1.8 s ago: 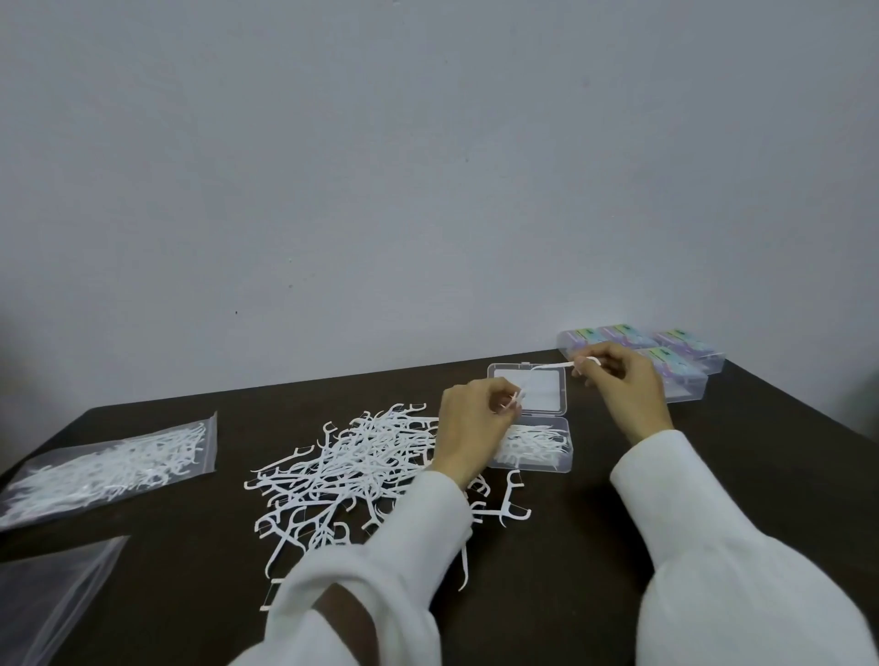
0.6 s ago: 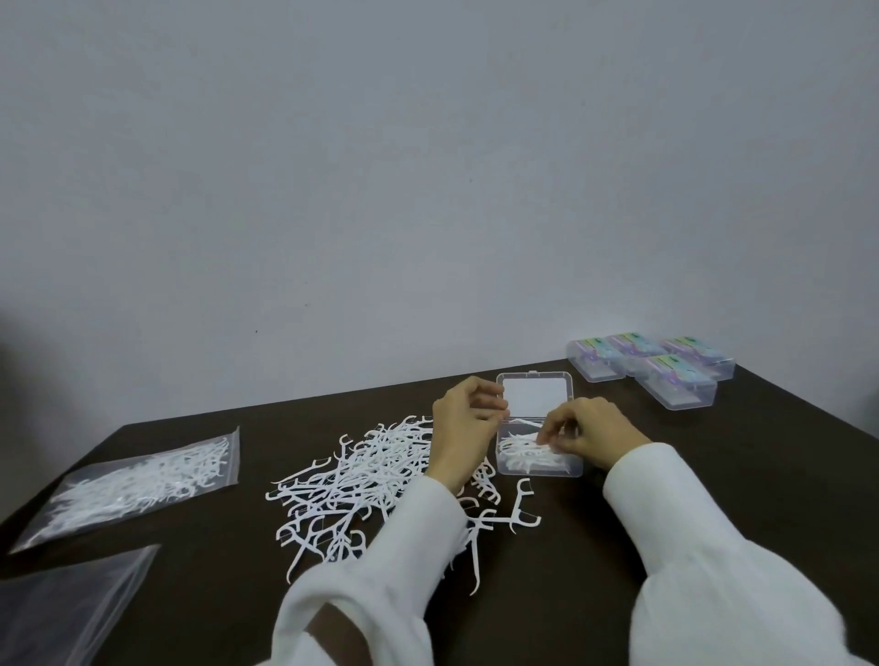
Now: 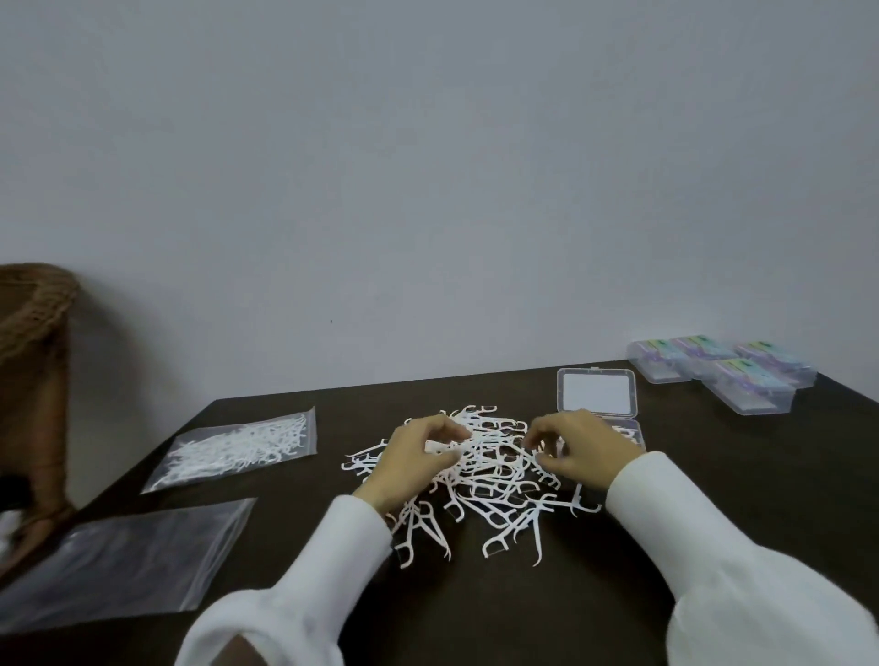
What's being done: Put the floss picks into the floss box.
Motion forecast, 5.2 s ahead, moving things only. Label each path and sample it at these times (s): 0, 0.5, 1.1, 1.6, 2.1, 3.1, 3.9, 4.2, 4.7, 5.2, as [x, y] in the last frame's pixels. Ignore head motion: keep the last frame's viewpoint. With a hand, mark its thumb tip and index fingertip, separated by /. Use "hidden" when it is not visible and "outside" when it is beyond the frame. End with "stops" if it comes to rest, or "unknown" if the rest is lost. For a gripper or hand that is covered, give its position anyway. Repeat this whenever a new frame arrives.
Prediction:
white floss pick: hidden hidden [429, 456] [422, 442] [457, 402] [603, 416] hidden hidden hidden hidden
small bunch of white floss picks: hidden hidden [475, 453] [494, 432] [525, 412] [640, 418] hidden hidden hidden hidden
left hand: [461, 448]/[471, 434] [439, 461]/[430, 431] [432, 449]/[433, 441] [422, 436]/[425, 423] [455, 410]/[456, 399] [594, 407]/[605, 398] [568, 414]/[579, 407] [562, 410]/[575, 403] [569, 423]/[582, 420] [560, 423]/[580, 434]
right hand: [532, 450]/[519, 442] [472, 458]/[463, 432] [474, 452]/[475, 444] [495, 433]/[487, 428] [541, 409]/[531, 405] [644, 396]/[629, 393] [631, 405]/[624, 398] [604, 422]/[602, 415] [617, 441]/[610, 433] [612, 434]/[603, 427]

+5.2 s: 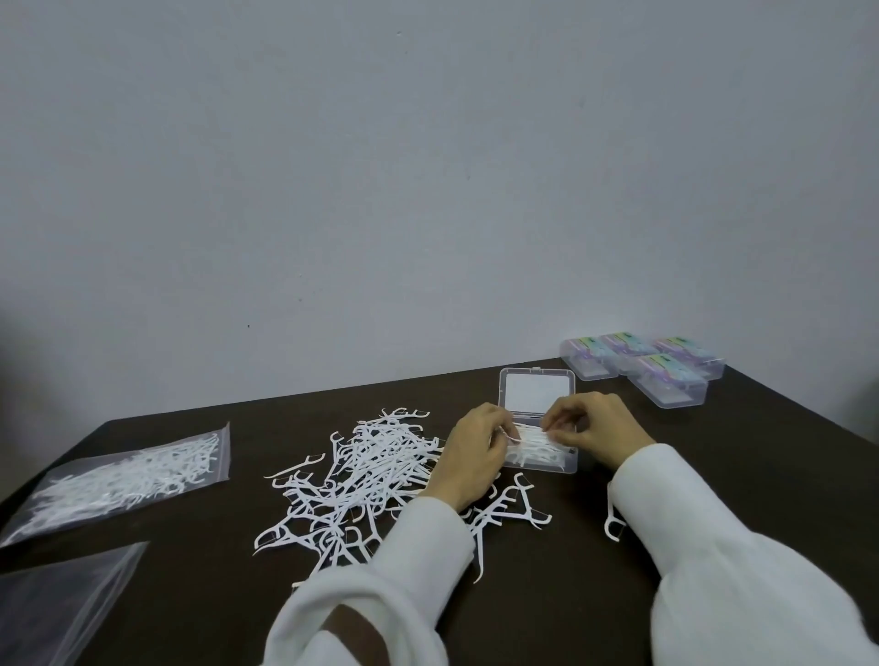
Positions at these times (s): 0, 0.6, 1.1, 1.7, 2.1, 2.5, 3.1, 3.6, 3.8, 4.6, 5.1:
small bunch of white floss picks: hidden hidden hidden hidden hidden hidden [463, 506] [474, 498] [482, 472] [573, 382] [556, 401]
white floss pick: hidden hidden hidden hidden hidden hidden [393, 519] [399, 486] [403, 458] [531, 411] [521, 407]
left hand: [498, 428]/[517, 438] [511, 434]/[516, 432] [483, 443]/[503, 439] [386, 471]/[406, 468] [335, 530]/[374, 491] [363, 523]/[394, 498] [400, 501]/[401, 495] [400, 478]/[397, 475] [405, 457]/[400, 456] [524, 415]/[519, 412] [517, 406]/[518, 389]
right hand: [548, 436]/[540, 430] [559, 433]/[552, 436] [601, 467]/[580, 465] [505, 516]/[484, 480] [460, 499]/[448, 486] [475, 493]/[451, 482] [460, 509]/[459, 496] [464, 511]/[465, 493] [469, 482]/[474, 475] [567, 387]/[564, 369] [559, 400]/[547, 385]

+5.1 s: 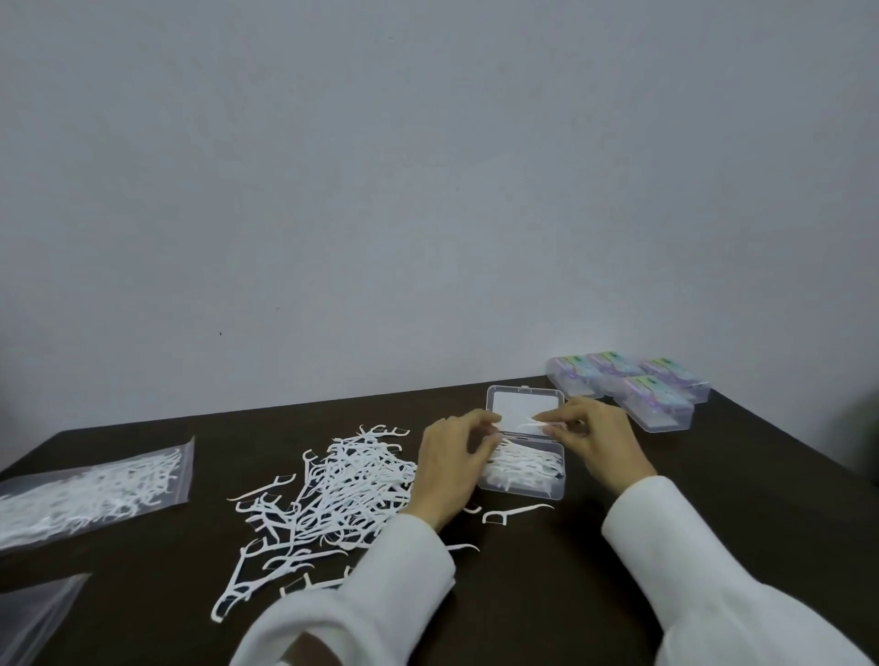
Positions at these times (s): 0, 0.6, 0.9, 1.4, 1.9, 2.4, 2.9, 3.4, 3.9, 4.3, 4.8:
left hand: [501, 429]/[502, 410] [476, 429]/[491, 420] [485, 437]/[486, 423] [504, 435]/[495, 429] [493, 431]/[496, 430] [500, 427]/[503, 431] [514, 435]/[512, 434] [486, 439]/[505, 421] [411, 474]/[424, 459] [288, 582]/[301, 494] [316, 531]/[320, 507]
right hand: [544, 423]/[533, 406] [538, 433]/[532, 425] [560, 453]/[551, 446] [539, 451]/[537, 445] [535, 454]/[531, 448] [541, 461]/[526, 451] [540, 466]/[519, 458] [535, 459]/[516, 448] [448, 494]/[437, 479] [377, 513]/[369, 463] [369, 503]/[358, 481]

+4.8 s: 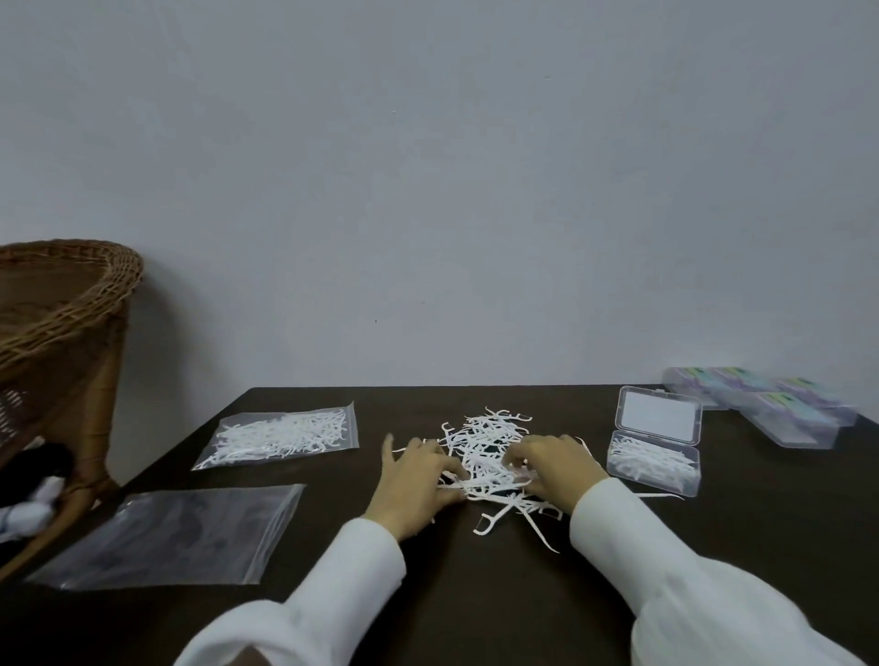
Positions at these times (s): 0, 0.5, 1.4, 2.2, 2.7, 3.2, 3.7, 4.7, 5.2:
tangled bunch of white floss picks: [464, 481] [472, 469] [547, 411] [602, 405] [598, 409] [599, 409] [625, 436] [592, 423] [658, 435]
small bunch of white floss picks: [516, 472] [532, 462] [613, 418] [662, 446] [642, 446] hidden hidden hidden hidden
left hand: [468, 482]/[467, 465] [477, 457]/[470, 457] [542, 417]/[540, 427] [597, 408]/[600, 412] [591, 409]/[595, 414] [594, 412]/[597, 415] [623, 434]/[628, 437] [601, 421]/[608, 418] [662, 434]/[664, 418]
right hand: [509, 468]/[497, 449] [528, 458]/[524, 452] [637, 431]/[634, 422] [666, 451]/[656, 439] [651, 440]/[638, 430] [657, 437]/[646, 435] [632, 423]/[633, 390] [664, 449]/[656, 441] [677, 438]/[666, 431]

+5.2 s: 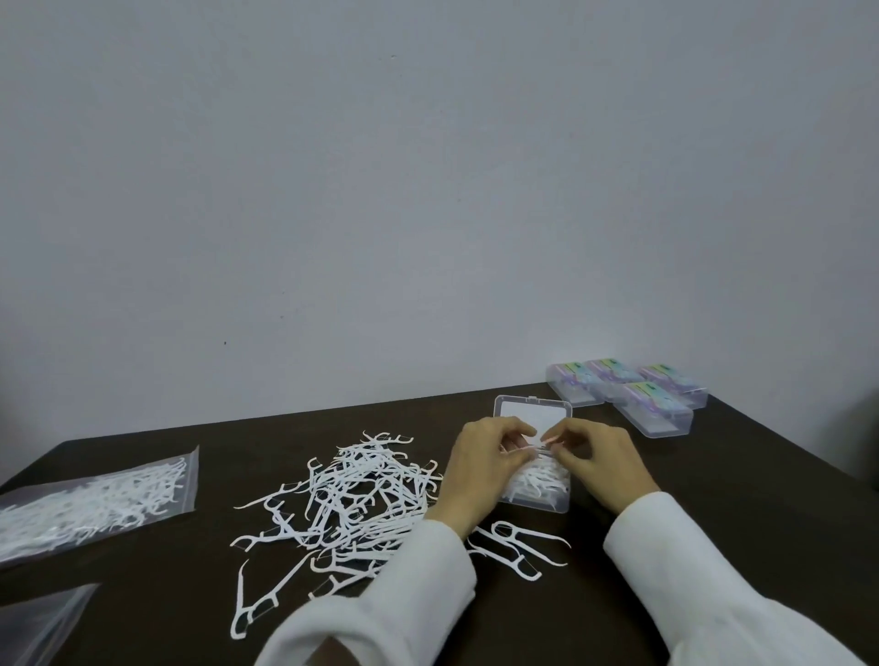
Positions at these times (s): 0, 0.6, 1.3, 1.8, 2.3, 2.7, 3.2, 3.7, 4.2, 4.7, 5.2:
left hand: [536, 447]/[537, 429] [540, 490]/[528, 431] [533, 467]/[515, 437] [508, 465]/[510, 450] [517, 462]/[514, 448] [505, 449]/[511, 438] [530, 457]/[526, 426] [511, 447]/[523, 427] [505, 446]/[516, 435] [513, 445]/[529, 432] [518, 456]/[520, 436]
right hand: [551, 448]/[540, 442] [543, 465]/[541, 456] [558, 439]/[553, 432] [537, 462]/[539, 451] [546, 473]/[543, 468] [556, 441]/[549, 441] [554, 459]/[549, 440] [553, 459]/[544, 446] [541, 464]/[537, 455] [545, 460]/[541, 454] [549, 467]/[541, 450]

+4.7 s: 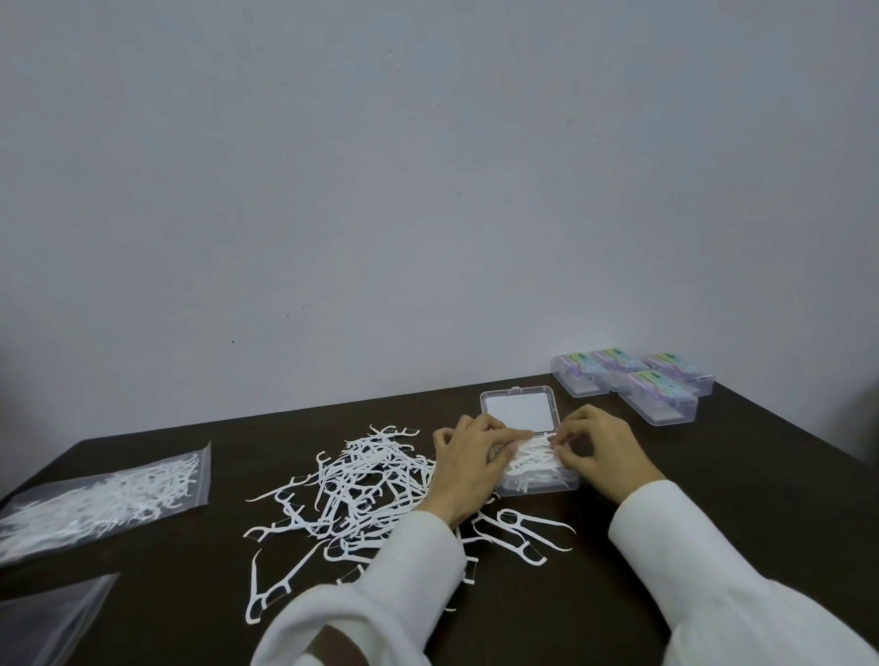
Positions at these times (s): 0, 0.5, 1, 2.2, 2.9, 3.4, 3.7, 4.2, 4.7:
white floss pick: [534, 520] [534, 520] [534, 520] [524, 441] [540, 429] [521, 438] hidden hidden hidden
left hand: [517, 434]/[533, 422] [522, 445]/[524, 426] [462, 467]/[478, 451] [457, 480]/[461, 478] [466, 435]/[478, 423] [497, 439]/[504, 422] [501, 442]/[504, 420] [497, 399]/[493, 413] [503, 450]/[483, 426]
right hand: [550, 449]/[546, 442] [554, 455]/[546, 439] [495, 545]/[524, 498] [530, 442]/[522, 430] [538, 431]/[532, 422] [542, 434]/[529, 430] [548, 427]/[537, 418] [570, 400]/[541, 410] [545, 443]/[532, 421]

